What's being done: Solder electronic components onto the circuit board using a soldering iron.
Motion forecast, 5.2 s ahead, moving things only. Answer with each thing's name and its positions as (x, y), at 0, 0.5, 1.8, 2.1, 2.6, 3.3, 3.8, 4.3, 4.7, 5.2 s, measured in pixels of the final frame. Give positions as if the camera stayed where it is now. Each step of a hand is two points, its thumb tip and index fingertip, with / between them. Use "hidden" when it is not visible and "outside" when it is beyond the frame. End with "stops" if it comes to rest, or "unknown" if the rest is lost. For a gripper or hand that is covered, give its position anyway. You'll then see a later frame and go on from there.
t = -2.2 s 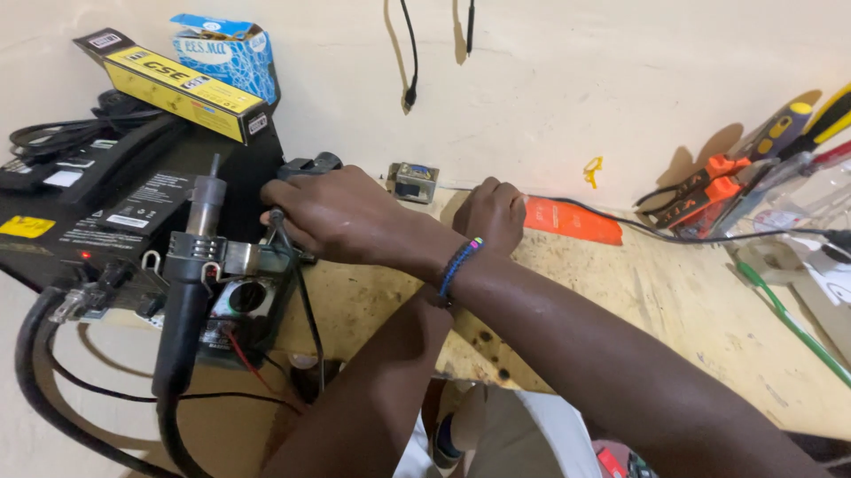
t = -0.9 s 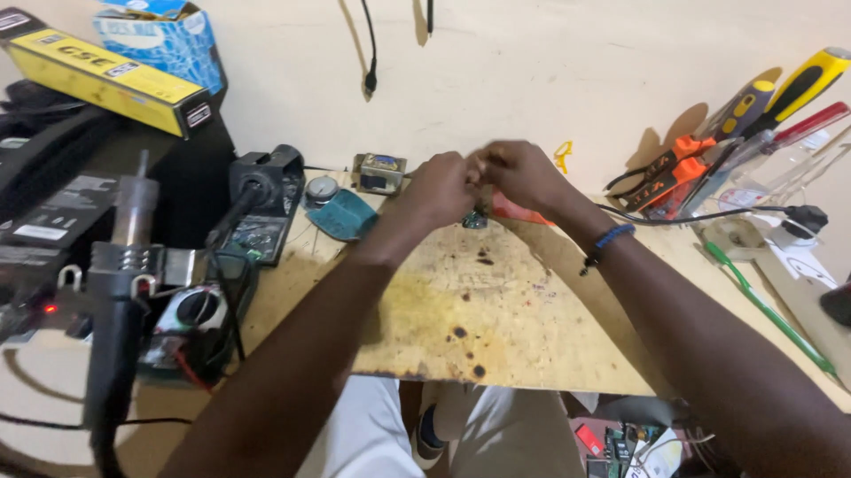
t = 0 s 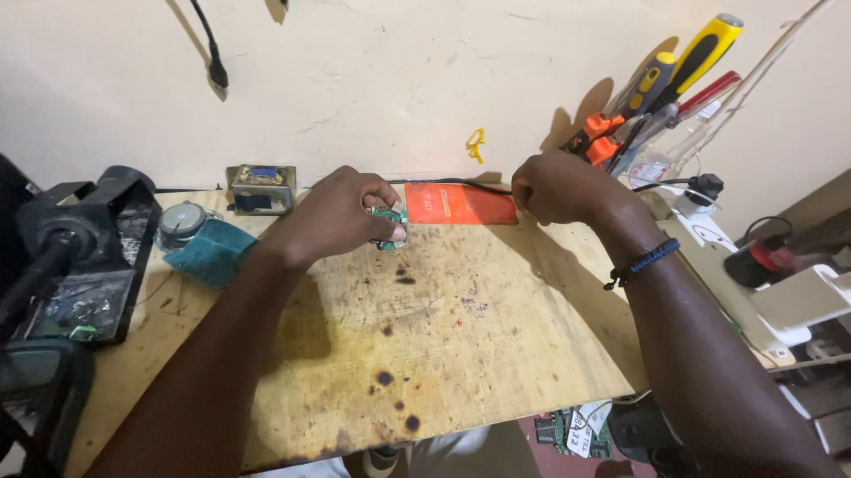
small green circuit board: (390, 227) (393, 208) (399, 213) (396, 215) (396, 213) (396, 214) (397, 215) (391, 223) (383, 244) (378, 249)
left hand: (394, 232)/(397, 206) (393, 200)/(395, 183) (392, 185)/(402, 182) (393, 185)/(403, 183) (389, 185)/(403, 186) (391, 184)/(402, 186) (393, 185)/(405, 186) (390, 197)/(395, 189) (397, 216)/(396, 205) (397, 211)/(397, 202)
right hand: (529, 210)/(522, 208) (481, 166)/(472, 167) (416, 207)/(411, 190) (417, 208)/(412, 193) (415, 210)/(409, 195) (415, 209)/(409, 195) (416, 210)/(409, 196) (411, 211)/(404, 192) (409, 239)/(405, 221) (407, 254)/(405, 235)

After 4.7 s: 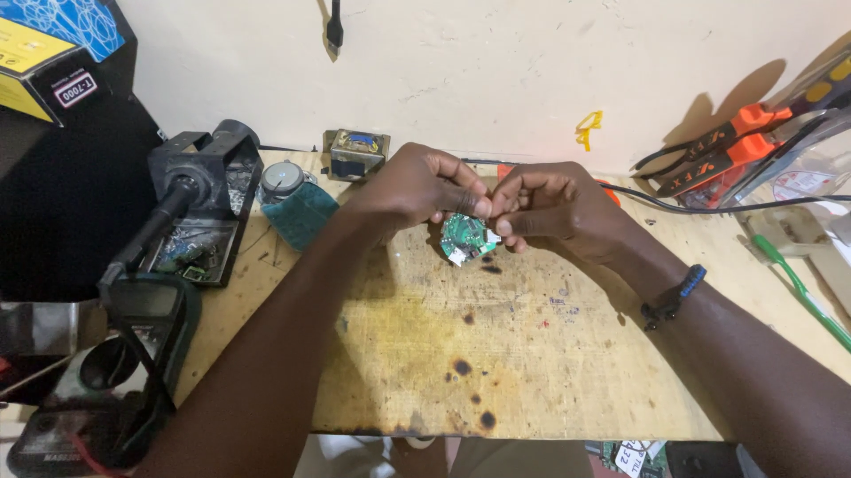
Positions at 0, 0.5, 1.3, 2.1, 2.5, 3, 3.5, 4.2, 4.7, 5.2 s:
small green circuit board: (468, 236) (463, 240) (446, 242) stops
thin metal pick tool: hidden hidden hidden hidden (788, 114) hidden hidden hidden (540, 144) (549, 163)
small translucent flux container: (787, 227) (787, 227) (787, 227) (787, 227) (775, 224) (765, 222) (757, 220) (708, 210) (473, 168) (462, 175)
left hand: (487, 208)/(486, 194) (488, 202)/(489, 192) (478, 179)/(479, 186) (456, 174)/(464, 169) (458, 176)/(466, 173) (468, 172)/(467, 176) (467, 171)/(468, 178) (470, 170)/(471, 174) (470, 207)/(478, 142) (457, 206)/(473, 150)
right hand: (496, 234)/(494, 214) (491, 250)/(492, 229) (124, 352)/(96, 371) (737, 76)/(746, 82) (759, 139)/(765, 125) outside (734, 219)/(780, 248) (689, 215)/(752, 240) (514, 175)/(509, 156) (519, 157)/(518, 165)

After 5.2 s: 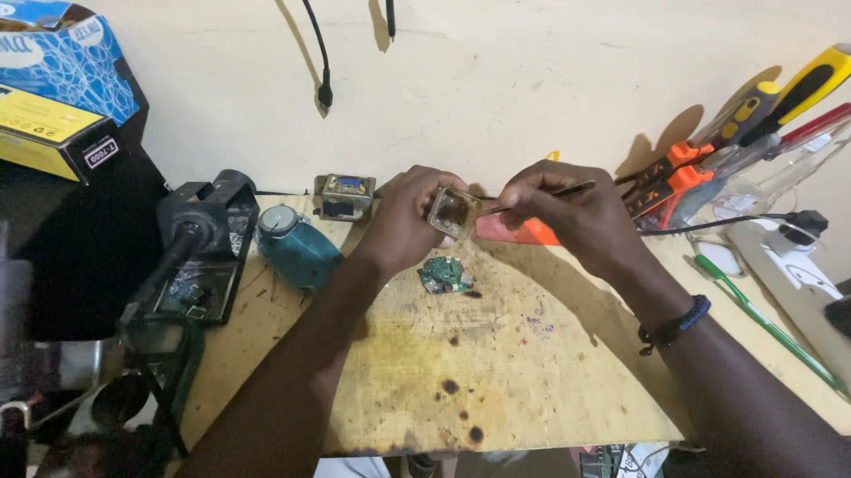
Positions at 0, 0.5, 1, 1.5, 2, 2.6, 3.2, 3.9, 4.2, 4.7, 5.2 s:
thin metal pick tool: (535, 199) (504, 225) (503, 228) (503, 231) (505, 231) (505, 233) (532, 201) (595, 265) (788, 271) (738, 278) (510, 204)
small translucent flux container: (453, 211) (452, 215) (452, 216) (451, 216) (451, 216) (450, 216) (457, 214) (556, 234) (758, 256) (747, 254) (734, 252)
left hand: (451, 241)/(463, 189) (448, 237)/(468, 194) (447, 236)/(468, 192) (451, 239)/(468, 193) (451, 240)/(470, 195) (449, 240)/(469, 196) (451, 242)/(467, 188) (512, 280)/(513, 198) (474, 224)/(480, 208) (462, 229)/(464, 235) (449, 294)/(458, 252)
right hand: (507, 195)/(506, 202) (490, 230)/(477, 222) (484, 235)/(478, 228) (479, 237)/(475, 232) (480, 235)/(476, 233) (477, 236)/(476, 233) (496, 215)/(503, 205) (543, 260)/(561, 200) (728, 266)/(798, 247) (687, 255)/(678, 255) (517, 227)/(502, 215)

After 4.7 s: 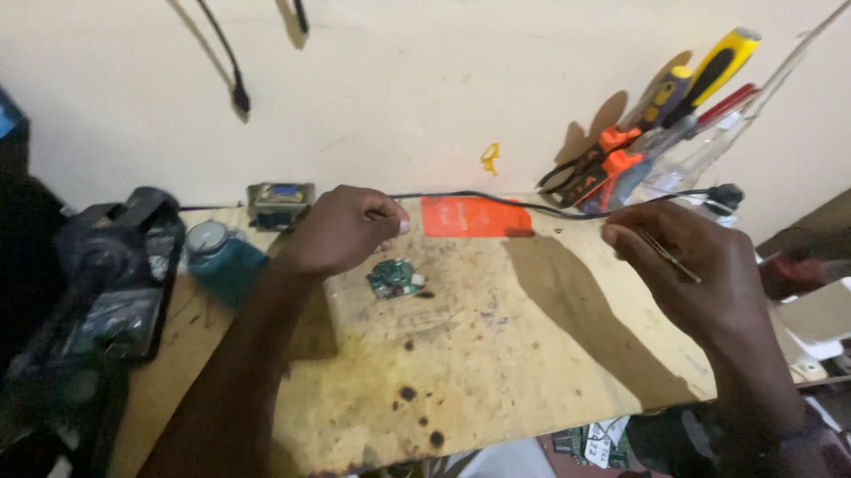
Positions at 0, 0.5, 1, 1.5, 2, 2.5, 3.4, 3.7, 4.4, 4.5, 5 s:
small green circuit board: (395, 279) (394, 272) (396, 244) stops
thin metal pick tool: (658, 250) (448, 196) (428, 235) (423, 232) (422, 233) (420, 235) (420, 231) (419, 233) (422, 232) (422, 240) (418, 233)
left hand: (402, 225)/(405, 231) (394, 293)/(401, 248) (397, 272)/(398, 225) (401, 277)/(401, 230) stops
right hand: (613, 232)/(606, 232) (457, 219)/(442, 208) (435, 238)/(427, 234) (429, 235)/(427, 241) (430, 233)/(423, 242) (428, 228)/(422, 239) (428, 230)/(420, 237) (431, 230)/(421, 236) (440, 236)/(422, 235) (437, 241)/(419, 240) (430, 237)/(413, 241)

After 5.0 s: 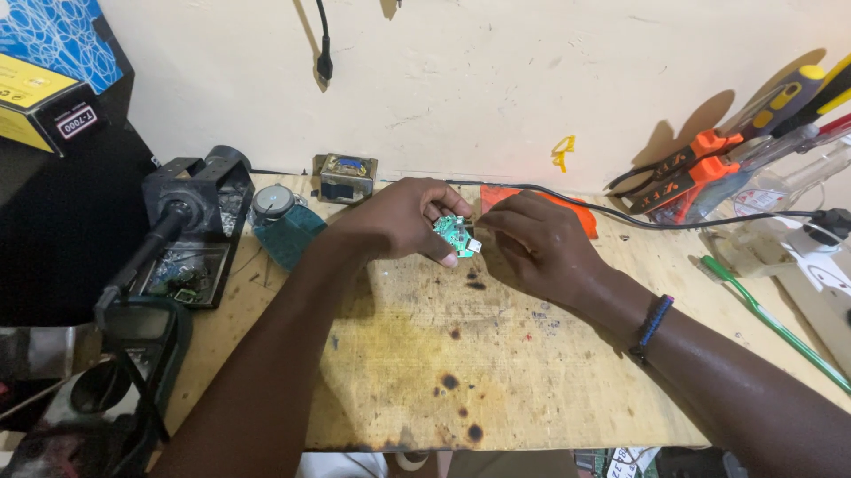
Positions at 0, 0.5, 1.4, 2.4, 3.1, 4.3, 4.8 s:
small green circuit board: (457, 238) (455, 237) (457, 237) (456, 238) (456, 237) (457, 249) (451, 282)
thin metal pick tool: (481, 224) (482, 228) (482, 227) (478, 230) (478, 228) (540, 221) (578, 240)
left hand: (457, 266)/(463, 221) (459, 269)/(464, 224) (458, 268)/(463, 223) (459, 270)/(464, 224) (459, 270)/(465, 224) (458, 278)/(465, 233) (464, 280)/(464, 255)
right hand: (494, 230)/(476, 232) (498, 233)/(483, 234) (497, 230)/(482, 227) (487, 227)/(481, 230) (492, 223)/(487, 232) (538, 231)/(533, 216) (588, 253)/(573, 240)

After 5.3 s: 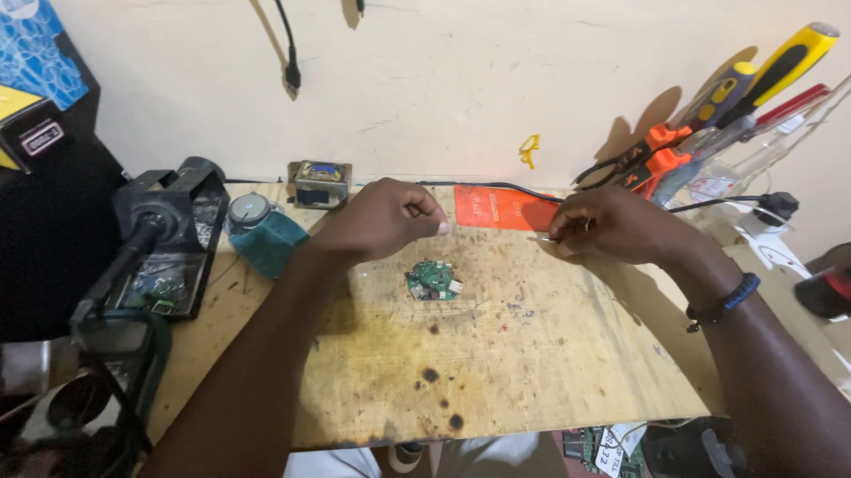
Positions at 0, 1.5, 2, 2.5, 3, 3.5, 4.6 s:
thin metal pick tool: (553, 239) (455, 274) stops
left hand: (443, 226)/(445, 228) (429, 275)/(441, 262) stops
right hand: (566, 249)/(555, 238) (466, 270)/(457, 273) (466, 271)/(465, 277) (469, 273)/(461, 275) (465, 271)/(460, 278) (471, 270)/(459, 275) (479, 264)/(461, 271)

